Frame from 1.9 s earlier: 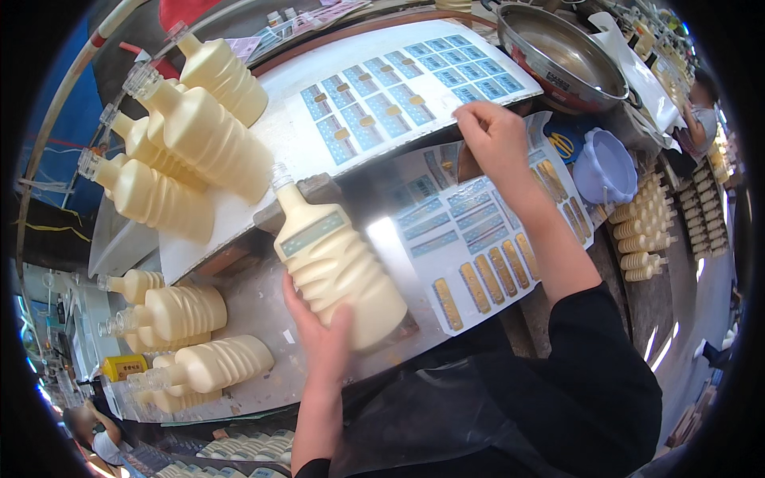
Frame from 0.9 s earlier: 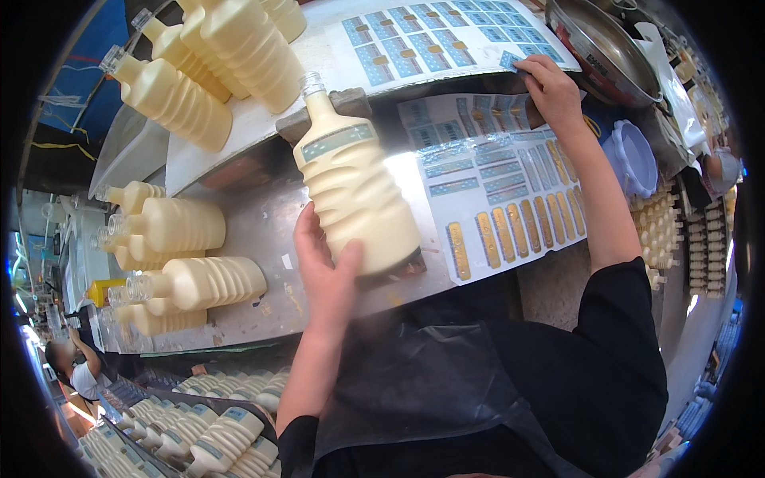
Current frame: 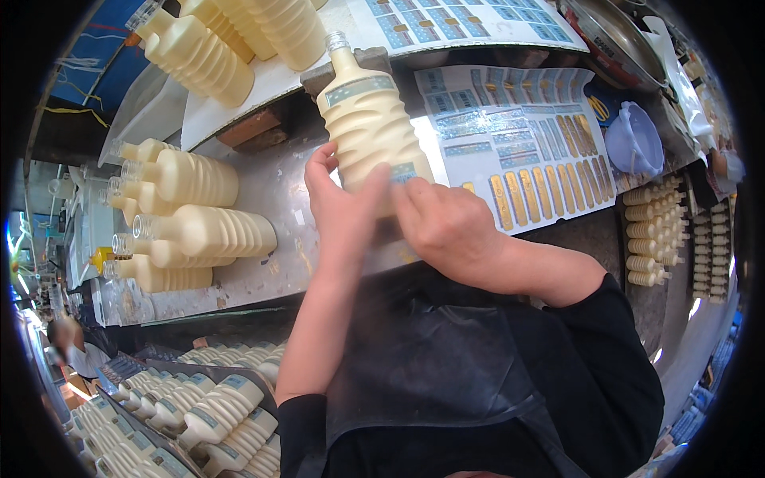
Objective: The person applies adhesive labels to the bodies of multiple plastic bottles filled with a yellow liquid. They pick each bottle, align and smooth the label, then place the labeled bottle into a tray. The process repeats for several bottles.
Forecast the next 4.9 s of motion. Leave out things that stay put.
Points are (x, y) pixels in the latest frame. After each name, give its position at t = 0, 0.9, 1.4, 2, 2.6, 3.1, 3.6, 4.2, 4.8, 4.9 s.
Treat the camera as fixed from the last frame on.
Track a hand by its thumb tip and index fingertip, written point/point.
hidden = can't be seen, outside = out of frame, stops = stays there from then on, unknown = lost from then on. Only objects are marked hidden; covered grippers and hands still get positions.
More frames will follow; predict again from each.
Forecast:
blue barcode label: (403, 173) (386, 187) (403, 190) (411, 194) (386, 194) (390, 198) stops
brown flat scraper: hidden hidden (469, 264) (487, 271) (453, 241) (450, 238) (440, 241) (447, 242) stops
left hand: (374, 167)/(331, 146) (348, 206)/(327, 173) (410, 218)/(393, 208) (392, 217)/(390, 203) (372, 205)/(363, 210) (363, 190)/(337, 173) (373, 188)/(334, 166) stops
right hand: (417, 214)/(411, 200) (405, 218)/(390, 191) (431, 189)/(400, 192) (443, 227)/(399, 190) (410, 190)/(410, 189) (410, 176)/(424, 150) (398, 185)/(423, 138) (400, 185)/(421, 141) stops

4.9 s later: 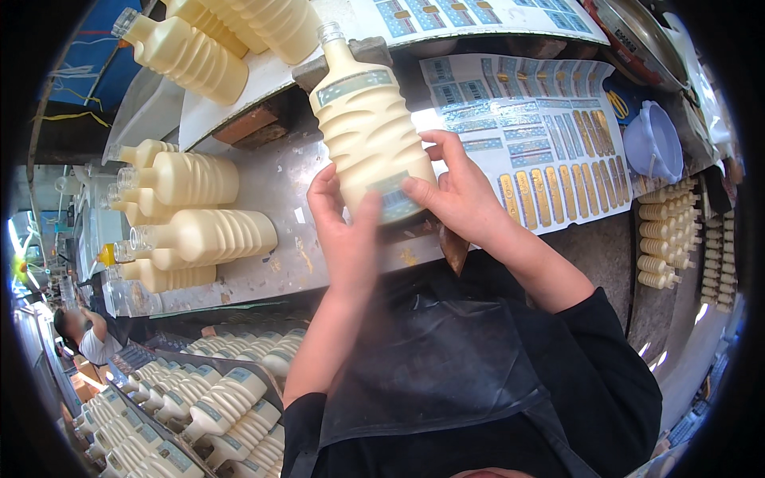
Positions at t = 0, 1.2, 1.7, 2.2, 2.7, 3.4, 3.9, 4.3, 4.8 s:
brown flat scraper: (453, 247) (458, 245) (459, 246) (461, 241) (417, 147) (432, 157) (436, 161) (440, 165) (444, 169)
left hand: (373, 194)/(335, 166) (355, 196)/(333, 164) (378, 196)/(335, 165) (381, 198)/(337, 166) (391, 200)/(338, 165) (374, 182)/(332, 160) (352, 181)/(337, 161) (341, 183)/(338, 160) (387, 181)/(334, 159)
right hand: (407, 181)/(425, 136) (411, 177)/(423, 137) (408, 184)/(427, 135) (420, 162)/(424, 138) (427, 157)/(416, 139) (438, 168)/(441, 140) (407, 245)/(388, 235) (388, 248)/(380, 235) (447, 170)/(456, 153)

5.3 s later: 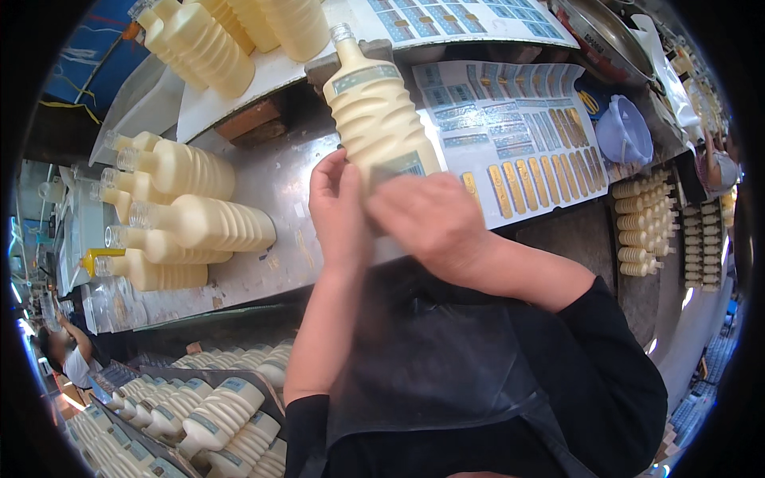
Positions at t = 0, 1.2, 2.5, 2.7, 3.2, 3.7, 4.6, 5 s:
gold strip label: (471, 190) hidden (473, 198) (485, 208) (436, 177) (374, 71) stops
brown flat scraper: (375, 203) (433, 151) hidden hidden (495, 240) (439, 130) (433, 121) (431, 117)
left hand: (351, 167)/(346, 152) (388, 199)/(336, 166) (391, 200)/(388, 165) (425, 222)/(416, 199) (431, 183)/(425, 171) (336, 87)/(335, 96) (317, 85)/(303, 82) (340, 80)/(326, 83)
right hand: (399, 226)/(381, 208) (437, 145)/(442, 121) (488, 234)/(479, 218) (482, 233)/(480, 226) (467, 192)/(454, 143) (398, 76)/(399, 87) unknown

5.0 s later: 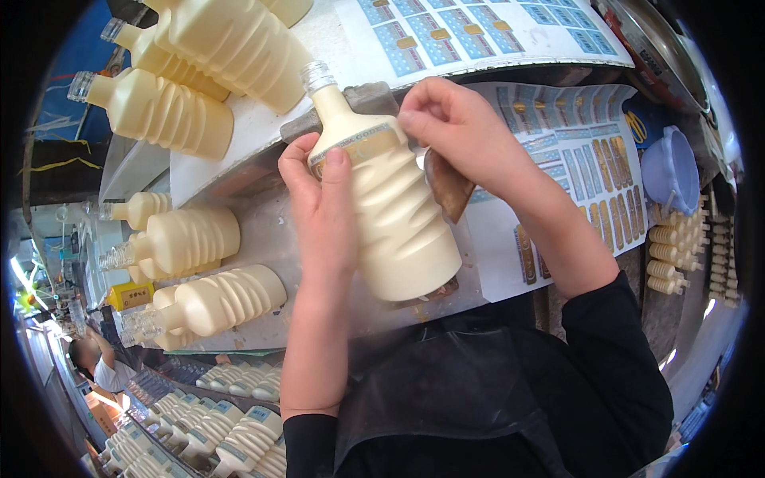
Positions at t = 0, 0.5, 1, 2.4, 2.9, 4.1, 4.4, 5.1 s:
brown flat scraper: (448, 185) (443, 205) (441, 206) (420, 117) (400, 104) (442, 188) stops
left hand: (329, 146)/(317, 137) (334, 143)/(323, 138) (330, 147)/(323, 138) (332, 146)/(323, 139) (322, 145)/(321, 137) (304, 154)/(320, 141) (316, 150)/(327, 138) (303, 166)/(330, 152)
right hand: (396, 120)/(402, 124) (379, 140)/(397, 126) (379, 141)/(397, 128) (419, 108)/(405, 87) (420, 120)/(415, 97) (383, 127)/(378, 123) (384, 128)/(378, 123) (392, 125)/(389, 124)

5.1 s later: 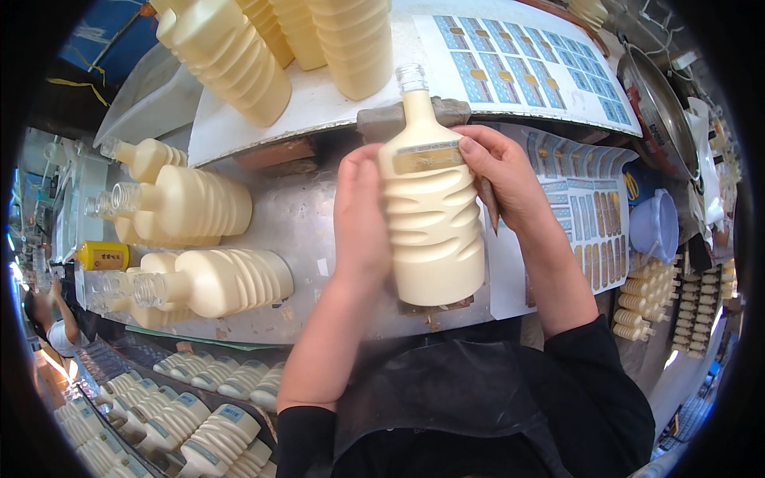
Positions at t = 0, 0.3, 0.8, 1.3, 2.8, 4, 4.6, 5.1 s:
gold strip label: (428, 157) (430, 157) (430, 158) (435, 157) (416, 162) (412, 164) (418, 161) (438, 159)
brown flat scraper: (488, 203) (489, 203) (489, 203) (499, 238) (480, 213) (466, 147) (449, 165) (427, 175)
left hand: (364, 155)/(386, 150) (387, 146)/(391, 148) (372, 168)/(376, 154) (440, 219)/(387, 174) (366, 148)/(387, 147) (374, 143)/(399, 142) (372, 152)/(400, 138) (356, 157)/(403, 138)
right hand: (458, 140)/(444, 140) (458, 140)/(445, 139) (463, 136)/(447, 136) (475, 181)/(452, 186) (447, 140)/(442, 145) (474, 150)/(477, 121) (472, 181)/(468, 166) (457, 210)/(441, 186)

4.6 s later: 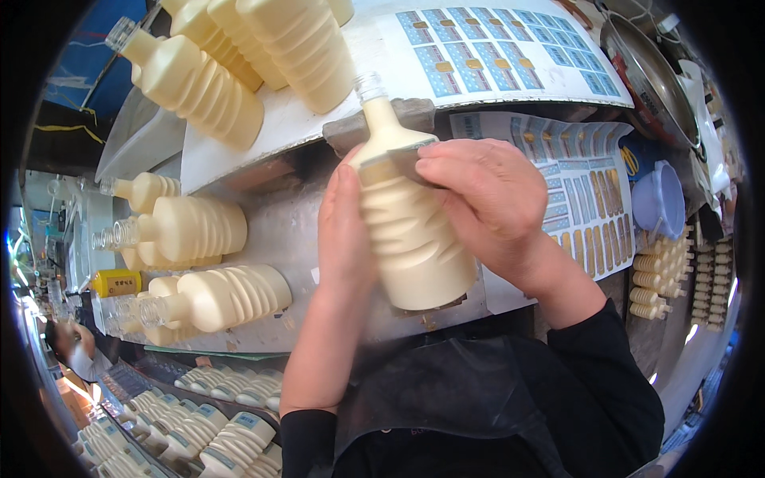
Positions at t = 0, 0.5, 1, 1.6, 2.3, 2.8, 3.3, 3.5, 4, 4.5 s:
gold strip label: (392, 165) (411, 160) (413, 161) (391, 168) (391, 165) (386, 164) (393, 161) (396, 160) (396, 159) (387, 161)
brown flat scraper: (414, 167) (389, 182) (396, 148) (405, 109) (421, 118) (429, 118) (354, 107) (390, 112) (433, 113) (473, 127)
left hand: (343, 162)/(373, 144) (330, 170)/(377, 143) (326, 172)/(377, 144) (367, 172)/(355, 145) (422, 230)/(350, 167) (415, 229)/(372, 186) (443, 223)/(380, 184) (440, 223)/(367, 177) (433, 229)/(348, 161) (408, 229)/(365, 184)
right hand: (442, 180)/(430, 166) (425, 212)/(401, 192) (395, 232)/(362, 216) (414, 95)/(426, 65) (427, 100)/(427, 81) (440, 93)/(433, 79) (372, 100)/(374, 82) (392, 85)/(394, 65) (441, 94)/(442, 75) (394, 216)/(385, 201)

